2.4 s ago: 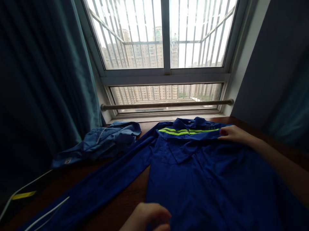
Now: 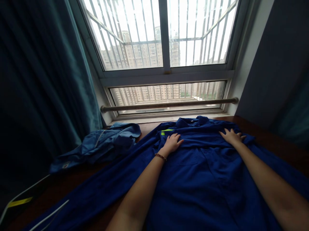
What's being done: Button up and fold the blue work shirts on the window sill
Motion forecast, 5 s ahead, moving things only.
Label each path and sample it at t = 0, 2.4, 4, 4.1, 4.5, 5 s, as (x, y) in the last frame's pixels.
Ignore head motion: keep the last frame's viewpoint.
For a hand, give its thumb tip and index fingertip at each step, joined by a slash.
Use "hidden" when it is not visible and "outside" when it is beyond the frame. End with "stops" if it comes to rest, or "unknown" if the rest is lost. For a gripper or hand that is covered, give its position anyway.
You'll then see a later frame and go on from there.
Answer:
dark blue work shirt: (203, 170) (207, 171) (209, 167) (209, 167) (205, 168) (191, 170)
left hand: (183, 140)/(181, 135) (190, 112)/(192, 113) (157, 129)/(154, 127) (159, 128)/(156, 125) (181, 140)/(179, 134) (160, 136)/(160, 133)

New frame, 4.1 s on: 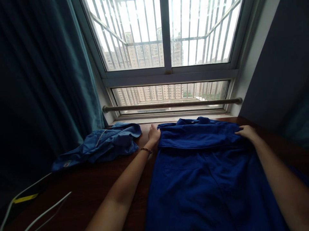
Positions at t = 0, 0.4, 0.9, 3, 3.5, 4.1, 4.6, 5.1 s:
dark blue work shirt: (210, 170) (206, 171) (191, 172) (190, 171) (193, 176) (190, 170) (186, 167) (190, 156)
left hand: (159, 129)/(156, 125) (182, 141)/(179, 135) (160, 136)/(160, 134) unknown

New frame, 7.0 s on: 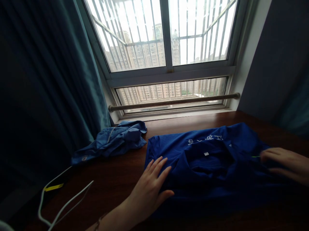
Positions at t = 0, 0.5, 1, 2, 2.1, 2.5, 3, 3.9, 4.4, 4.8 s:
dark blue work shirt: (208, 167) (210, 166) (212, 166) (223, 168) (226, 167) (226, 162) (254, 151) (262, 141) (260, 137) (259, 136)
left hand: (171, 192)/(172, 168) (160, 177)/(173, 165) (185, 189)/(189, 164) (170, 169)/(177, 159) (172, 178)/(181, 171) (171, 187)/(179, 178) (175, 189)/(184, 179) (177, 187)/(185, 176) (175, 186)/(182, 173) (176, 187)/(183, 173)

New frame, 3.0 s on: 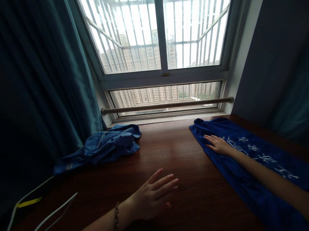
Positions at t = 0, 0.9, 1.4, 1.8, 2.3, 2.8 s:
dark blue work shirt: (249, 157) (256, 146) (254, 141) (253, 141) (241, 135) (237, 133)
left hand: (167, 202)/(176, 191) (169, 200)/(177, 187) (167, 199)/(174, 184) (168, 199)/(175, 184) (166, 190)/(172, 177) (121, 147)/(113, 139)
right hand: (207, 146)/(203, 138) (218, 133)/(214, 129) (215, 131)/(214, 127) (215, 131)/(213, 126) (203, 131)/(203, 126) (195, 137)/(195, 133)

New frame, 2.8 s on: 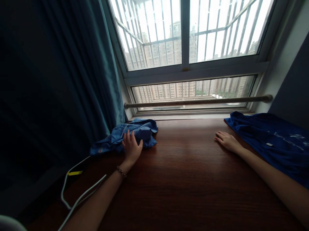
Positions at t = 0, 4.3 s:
light blue work shirt: (128, 136) (210, 169)
left hand: (141, 140)/(135, 132) (176, 191)/(190, 179)

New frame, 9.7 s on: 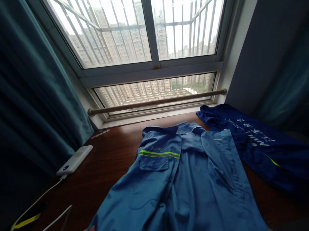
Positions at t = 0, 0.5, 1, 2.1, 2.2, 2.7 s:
light blue work shirt: hidden hidden (168, 180) (175, 182) (172, 182) (169, 185)

